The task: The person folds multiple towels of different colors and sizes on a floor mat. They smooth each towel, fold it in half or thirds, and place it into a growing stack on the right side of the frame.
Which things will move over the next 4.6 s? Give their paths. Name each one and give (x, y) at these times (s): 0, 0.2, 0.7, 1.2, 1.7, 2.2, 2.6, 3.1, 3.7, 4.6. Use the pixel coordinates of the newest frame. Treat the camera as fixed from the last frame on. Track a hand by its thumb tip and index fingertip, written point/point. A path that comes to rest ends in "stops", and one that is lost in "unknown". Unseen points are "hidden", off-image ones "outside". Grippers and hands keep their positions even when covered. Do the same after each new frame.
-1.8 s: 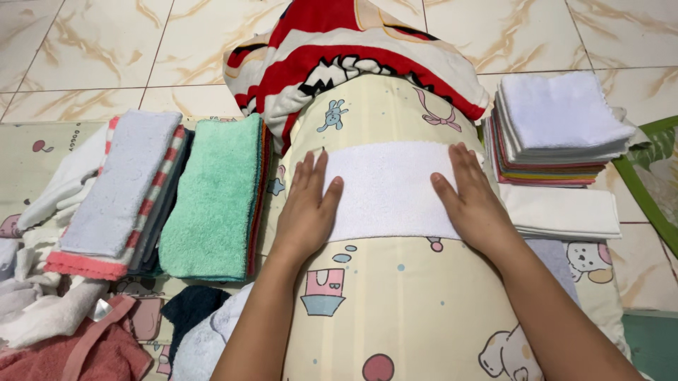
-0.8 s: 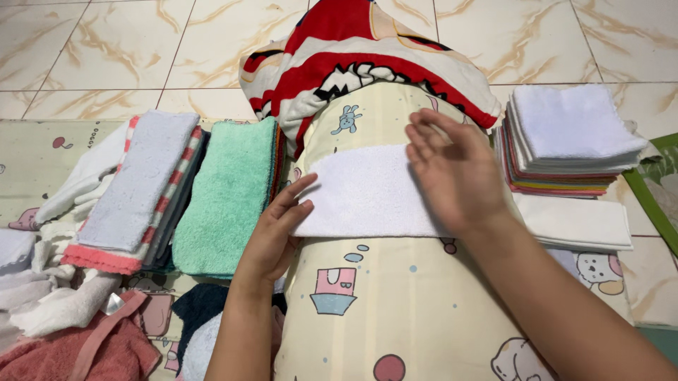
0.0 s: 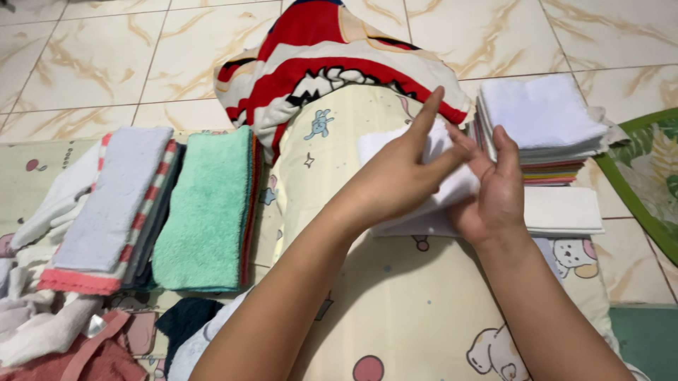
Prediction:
small white cloth with scalloped edge: (429, 180) (429, 183) (449, 186) (450, 187) (433, 184) (450, 187) (460, 175) (560, 51) (562, 81) (534, 86)
left hand: (457, 158)/(431, 98) (418, 123)/(425, 108) (416, 152)/(412, 132) (408, 160)/(403, 136) (431, 183)/(423, 148) (430, 187)/(415, 146) (427, 172)/(378, 125) (478, 55)/(503, 90) (521, 105)/(510, 70) (506, 118)/(483, 76)
right hand: (488, 135)/(435, 127) (453, 177)/(442, 138) (479, 189)/(473, 142) (496, 198)/(489, 157) (432, 177)/(435, 144) (480, 195)/(481, 160) (488, 187)/(472, 141) (598, 49)/(570, 1) (598, 99)/(579, 55) (515, 116)/(524, 84)

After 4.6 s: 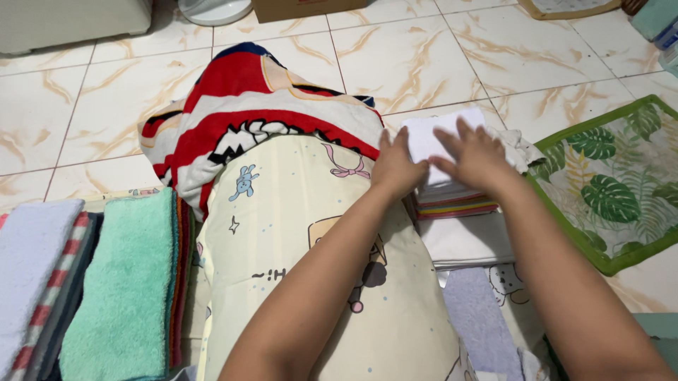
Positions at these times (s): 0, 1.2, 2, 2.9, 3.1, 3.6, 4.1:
small white cloth with scalloped edge: (443, 138) (433, 170) stops
long white terry towel: hidden outside (148, 371) (176, 4) (177, 90) (284, 305) (301, 265)
left hand: (426, 165)/(401, 126) outside (198, 279)/(178, 232) outside (29, 122)/(57, 94) outside (184, 311)/(210, 309)
right hand: (435, 160)/(440, 129) (271, 272)/(261, 244) (280, 206)/(264, 194) outside (402, 103)/(384, 64) (478, 369)/(439, 342) (422, 237)/(411, 243)

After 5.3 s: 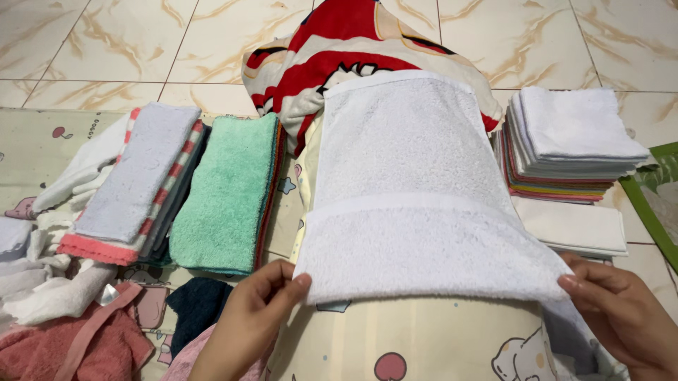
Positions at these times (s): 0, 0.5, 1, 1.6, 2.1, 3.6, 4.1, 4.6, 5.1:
long white terry towel: (413, 196) (417, 197) (406, 183) (412, 195) (414, 195) (418, 204) (414, 198) (416, 200) (415, 192)
left hand: (306, 279)/(306, 290) (314, 220)/(316, 229) (385, 241)/(390, 209) (387, 296)/(356, 217) (302, 285)/(327, 240) (318, 228)/(304, 227) (374, 217)/(375, 194) (340, 201)/(329, 180) (326, 146)/(320, 128)
right hand: (568, 279)/(555, 283) (532, 234)/(519, 237) (453, 235)/(451, 187) (461, 305)/(484, 224) (531, 297)/(500, 235) (521, 224)/(520, 213) (466, 207)/(459, 180) (491, 193)/(489, 179) (483, 146)/(478, 120)

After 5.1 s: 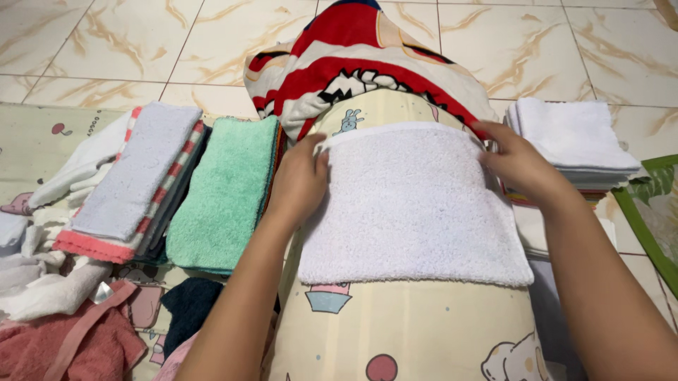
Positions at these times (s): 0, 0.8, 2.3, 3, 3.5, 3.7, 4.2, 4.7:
long white terry towel: (411, 203) (416, 211) (470, 239) (581, 297) (583, 294) (584, 295) (587, 291) (573, 273)
left hand: (325, 156)/(320, 138) (347, 154)/(342, 138) (349, 233)/(354, 206) (596, 216)/(602, 196) (562, 245)/(566, 201) (533, 225)/(555, 198) (526, 209)/(532, 197) (514, 208)/(509, 203)
right hand: (478, 160)/(474, 135) (495, 144)/(494, 137) (566, 297)/(542, 260) (596, 357)/(592, 337) (569, 371)/(600, 357) outside (589, 327)/(592, 312) (509, 295)/(525, 249)

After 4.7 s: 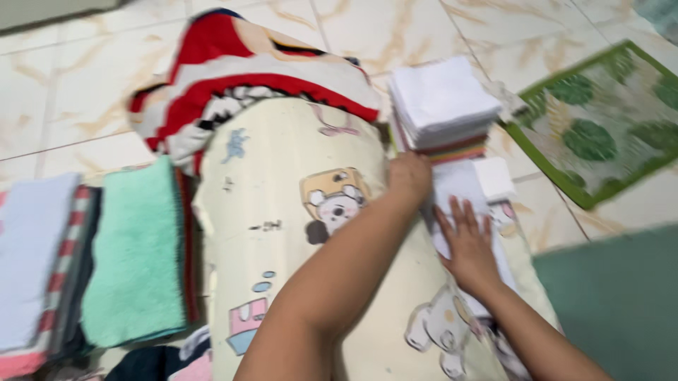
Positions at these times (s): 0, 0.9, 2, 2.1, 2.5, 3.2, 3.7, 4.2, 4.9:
long white terry towel: (468, 222) (433, 312) stops
pink washcloth: (193, 371) outside (214, 262) (255, 187) outside (317, 227) (326, 244) (318, 222) (322, 258)
left hand: (424, 172)/(420, 168) (170, 362)/(149, 373) (210, 226)/(188, 179) (188, 206)/(178, 174) outside (200, 373)/(216, 344) (214, 221)/(220, 218) (204, 174)/(212, 175) (194, 325)/(201, 318)
right hand: (439, 254)/(439, 208) (301, 238)/(284, 212) (308, 177)/(273, 158) (339, 91)/(310, 72) outside (452, 261)/(433, 250) (402, 171)/(400, 164) (375, 124)/(374, 122) (456, 246)/(441, 236)

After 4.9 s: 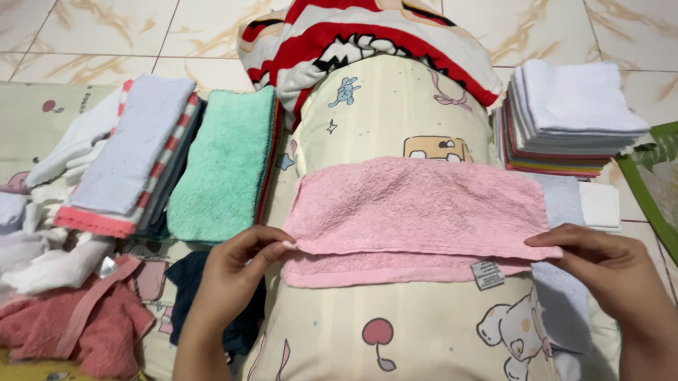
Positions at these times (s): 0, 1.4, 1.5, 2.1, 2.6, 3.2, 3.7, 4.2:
pink washcloth: (415, 220) (416, 235) (421, 236) (414, 226) (410, 219) (409, 214) (409, 220) (410, 215)
left hand: (283, 243)/(289, 239) (306, 188)/(293, 181) (321, 187)/(305, 182) (291, 184)/(281, 172) (303, 187)/(299, 172) (320, 249)/(295, 181) (378, 201)/(372, 166) (325, 181)/(306, 160)
right hand: (555, 253)/(540, 238) (546, 201)/(526, 193) (534, 197)/(520, 188) (530, 171)/(527, 162) (516, 190)/(510, 154) (516, 222)/(502, 164) (410, 207)/(402, 169) (477, 170)/(476, 144)

